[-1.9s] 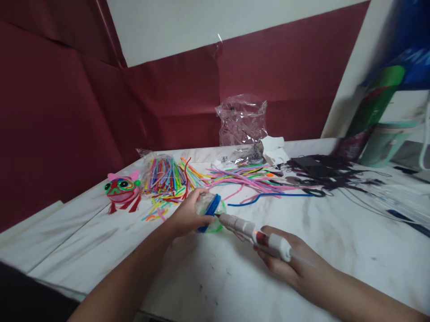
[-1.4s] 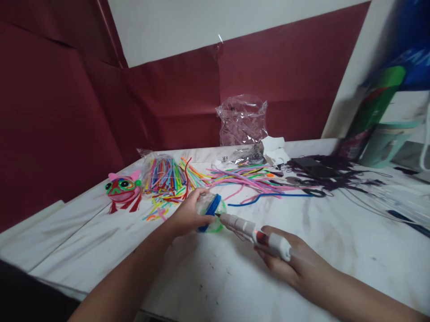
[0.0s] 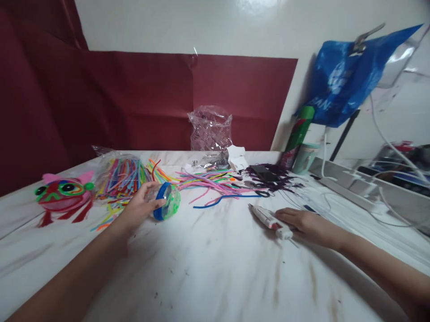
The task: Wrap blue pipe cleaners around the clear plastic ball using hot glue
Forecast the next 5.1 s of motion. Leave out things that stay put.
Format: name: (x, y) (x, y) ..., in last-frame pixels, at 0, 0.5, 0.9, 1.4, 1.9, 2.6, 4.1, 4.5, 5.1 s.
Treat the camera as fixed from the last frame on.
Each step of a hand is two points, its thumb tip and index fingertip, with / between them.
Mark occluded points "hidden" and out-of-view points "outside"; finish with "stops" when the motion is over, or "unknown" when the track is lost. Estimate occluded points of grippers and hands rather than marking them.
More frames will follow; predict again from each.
clear plastic ball with blue band and green decoration: (165, 201) (166, 203) (167, 217) (174, 227) (176, 232) (175, 232) (174, 234) (175, 224) (181, 229)
white hot glue gun: (249, 220) (269, 226) stops
blue pipe cleaner: (227, 197) (227, 197) (217, 200) (149, 225) (166, 224) (162, 228) (186, 228) (207, 215) (215, 219)
left hand: (166, 197)/(160, 184) (164, 199)/(162, 185) (165, 216)/(170, 196) (173, 235)/(179, 205) (174, 242)/(183, 209) (175, 244)/(183, 209) (177, 241)/(183, 211) (173, 226)/(178, 202) (178, 232)/(183, 206)

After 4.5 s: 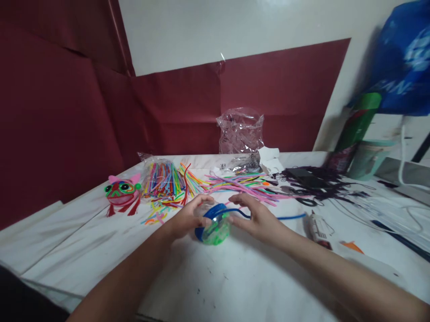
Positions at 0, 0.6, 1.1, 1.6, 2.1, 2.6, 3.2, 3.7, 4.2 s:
clear plastic ball with blue band and green decoration: (213, 224) (220, 230) (219, 230) (216, 223) (218, 226) (215, 224) (217, 232) (216, 239) (208, 225)
blue pipe cleaner: (259, 217) (259, 223) (257, 218) (261, 196) (258, 200) (245, 194) (266, 217) (265, 230) (248, 218)
left hand: (213, 226)/(214, 203) (218, 232)/(219, 207) (221, 231)/(220, 209) (212, 218)/(213, 201) (212, 220)/(216, 202) (208, 219)/(213, 201) (215, 232)/(220, 209) (215, 241)/(221, 214) (203, 223)/(209, 202)
right hand: (227, 219)/(228, 206) (228, 219)/(226, 211) (230, 216)/(227, 210) (239, 206)/(234, 202) (249, 199)/(242, 204) (247, 188)/(255, 203) (243, 203)/(255, 225) (252, 230)/(258, 243) (250, 214)/(252, 225)

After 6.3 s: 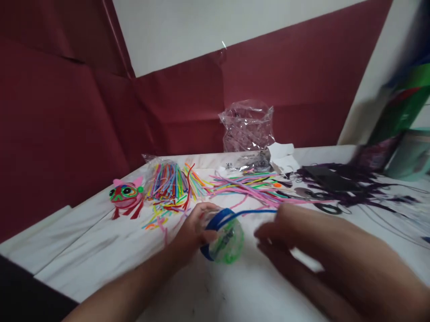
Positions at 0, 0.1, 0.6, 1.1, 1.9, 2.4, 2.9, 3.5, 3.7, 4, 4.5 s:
clear plastic ball with blue band and green decoration: (222, 235) (222, 237) (211, 228) (215, 238) (213, 240) (214, 239) (214, 233) (216, 234) (214, 232) stops
blue pipe cleaner: (259, 212) (237, 218) (245, 210) (266, 231) (268, 234) (266, 236) (266, 232) (265, 233) (266, 231) (267, 232) (263, 232)
left hand: (220, 233)/(216, 209) (221, 235)/(217, 209) (213, 237)/(208, 208) (216, 245)/(215, 216) (209, 223)/(218, 214) (213, 243)/(218, 213) (215, 244)/(215, 210) (219, 243)/(214, 214) stops
right hand: (259, 240)/(252, 247) (247, 224)/(249, 239) (231, 222)/(234, 227) (226, 232)/(225, 236) (228, 230)/(232, 233) (226, 231)/(230, 235) (228, 229)/(228, 232) (228, 232)/(227, 236) (228, 232)/(228, 233) (229, 230)/(229, 232) (229, 235)/(228, 234)

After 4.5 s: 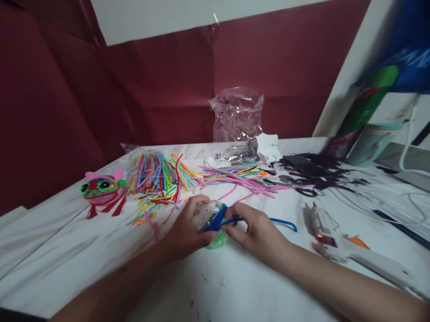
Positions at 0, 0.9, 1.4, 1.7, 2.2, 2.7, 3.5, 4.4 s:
blue pipe cleaner: (262, 219) (263, 222) (252, 221) (253, 222) (244, 221) (241, 220) stops
left hand: (219, 236)/(209, 203) (221, 239)/(212, 204) (218, 239)/(212, 204) (220, 240)/(213, 204) (216, 231)/(210, 204) (220, 233)/(212, 205) (218, 238)/(210, 205) (216, 228)/(208, 201)

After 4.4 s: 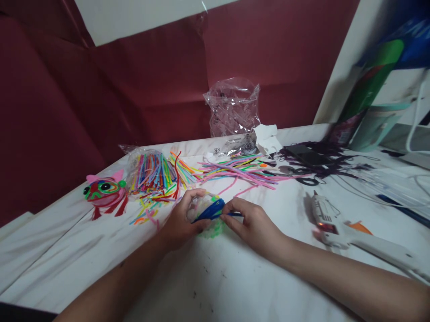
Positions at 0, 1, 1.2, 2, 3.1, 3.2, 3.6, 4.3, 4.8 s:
left hand: (213, 222)/(205, 196) (215, 223)/(205, 196) (216, 226)/(205, 195) (215, 222)/(205, 197) (214, 229)/(207, 196) (213, 228)/(207, 196) (208, 216)/(205, 197) (210, 226)/(208, 195) (200, 238)/(210, 194)

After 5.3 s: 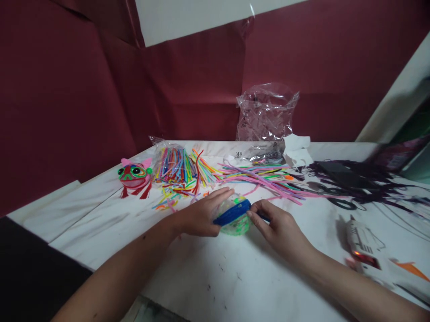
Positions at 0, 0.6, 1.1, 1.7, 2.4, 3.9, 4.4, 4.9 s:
blue pipe cleaner: (259, 215) (259, 213) (256, 216) (257, 221) (256, 223) (250, 217) (255, 221) (257, 217)
left hand: (217, 230)/(234, 192) (224, 223)/(234, 194) (226, 231)/(233, 195) (230, 223)/(229, 194) (230, 228)/(233, 197) (232, 221)/(226, 194) (232, 224)/(228, 193) (235, 224)/(229, 194)
right hand: (249, 212)/(252, 218) (249, 212)/(253, 219) (247, 216)/(250, 223) (246, 218)/(246, 223) (245, 219)/(248, 226) (245, 222)/(243, 219) (245, 218)/(244, 225) (246, 216)/(244, 222)

